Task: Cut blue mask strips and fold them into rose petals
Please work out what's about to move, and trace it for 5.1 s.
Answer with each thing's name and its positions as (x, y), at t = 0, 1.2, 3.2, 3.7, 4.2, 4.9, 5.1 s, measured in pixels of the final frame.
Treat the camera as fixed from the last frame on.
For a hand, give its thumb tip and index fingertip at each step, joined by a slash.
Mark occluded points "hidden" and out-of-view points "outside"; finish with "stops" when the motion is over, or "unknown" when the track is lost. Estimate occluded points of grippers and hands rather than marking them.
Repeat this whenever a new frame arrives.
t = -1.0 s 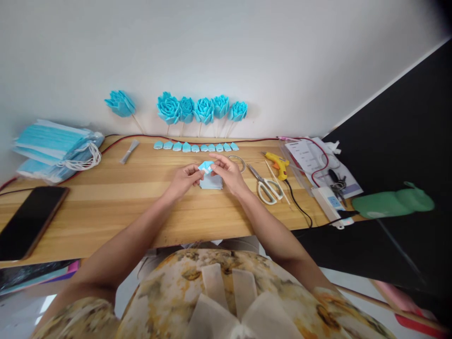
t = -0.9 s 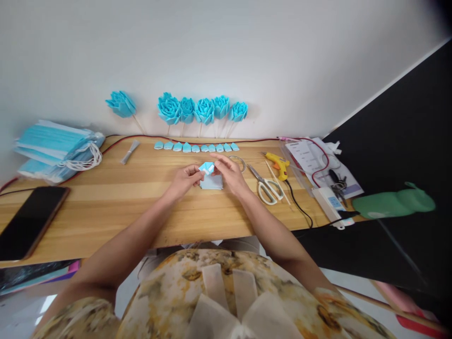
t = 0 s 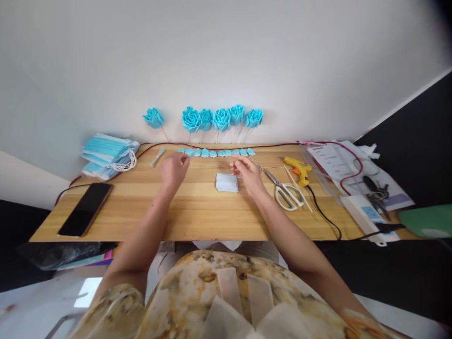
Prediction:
large blue rose on a stick: (191, 120) (191, 120) (191, 120) (191, 120) (184, 115) (176, 116) (177, 118)
left hand: (187, 158)/(188, 161) (178, 162)/(180, 162) unknown

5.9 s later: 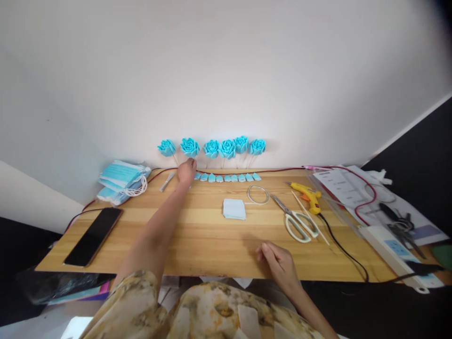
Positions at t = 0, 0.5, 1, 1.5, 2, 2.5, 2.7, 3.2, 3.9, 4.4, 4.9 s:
blue rose on a stick: (212, 149) (212, 149) (212, 149) (212, 149) (208, 146) (204, 147) (204, 145) (206, 148) (203, 147) (201, 148) (196, 146)
left hand: (194, 161)/(194, 163) (193, 162)/(193, 161) (192, 164)/(191, 160) (205, 164)/(205, 163) (207, 158)/(206, 160) (207, 157)/(206, 161) (207, 156)/(206, 161) (207, 157)/(206, 161) (206, 159)/(206, 161) (203, 168)/(203, 163) (207, 172)/(208, 175)

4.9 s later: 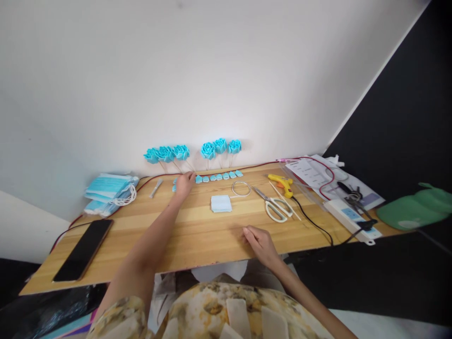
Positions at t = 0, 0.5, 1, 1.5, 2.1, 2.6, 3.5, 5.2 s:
blue rose on a stick: (181, 152) (183, 152) (188, 151) (188, 151) (189, 152) (194, 151) stops
left hand: (194, 174)/(195, 176) (190, 163)/(190, 163) (190, 162)/(191, 165) (190, 162)/(191, 164) (189, 163)/(191, 162) (193, 169)/(195, 167) (206, 166)/(208, 161) (164, 264)/(168, 281)
right hand: (244, 228)/(245, 242) (245, 229)/(246, 245) (245, 230)/(246, 245) (244, 230)/(246, 245) (244, 229)/(247, 244) (248, 227)/(248, 243) (221, 159)/(224, 162) (215, 158)/(212, 147)

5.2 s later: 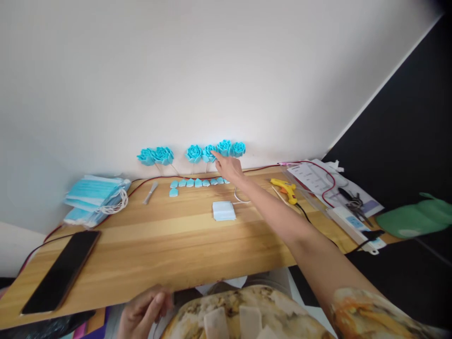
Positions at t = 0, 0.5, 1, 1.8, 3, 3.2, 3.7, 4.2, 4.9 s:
large blue rose on a stick: (163, 156) (163, 156) (163, 156) (168, 158) (173, 158) (173, 158) (179, 157) stops
right hand: (218, 161)/(214, 150) (191, 161)/(187, 151) (182, 174)/(175, 161) (280, 242)/(273, 231) (274, 239)/(267, 233) stops

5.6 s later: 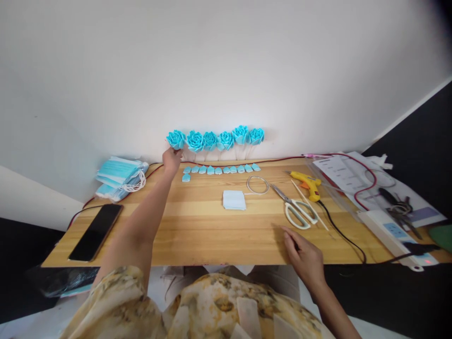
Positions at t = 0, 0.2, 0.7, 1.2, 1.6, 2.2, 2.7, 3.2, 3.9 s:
left hand: (181, 149)/(182, 152) (181, 150)/(182, 153) (181, 153)/(182, 153) (182, 154)/(184, 154) (184, 152)/(184, 153) (177, 162)/(177, 153) (191, 214)/(192, 216) (202, 235)/(203, 239) (200, 236)/(201, 245)
right hand: (285, 235)/(280, 229) (286, 236)/(280, 229) (286, 236)/(280, 229) (286, 236)/(280, 229) (285, 235)/(280, 228) (286, 236)/(279, 228) (284, 235)/(280, 239) (281, 236)/(281, 246) (284, 245)/(288, 258)

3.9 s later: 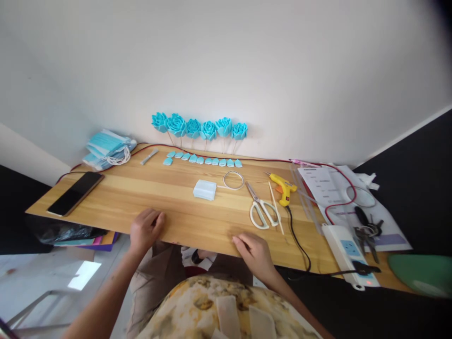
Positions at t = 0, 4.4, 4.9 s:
left hand: (162, 214)/(162, 221) (172, 218)/(178, 210) (209, 187)/(214, 184)

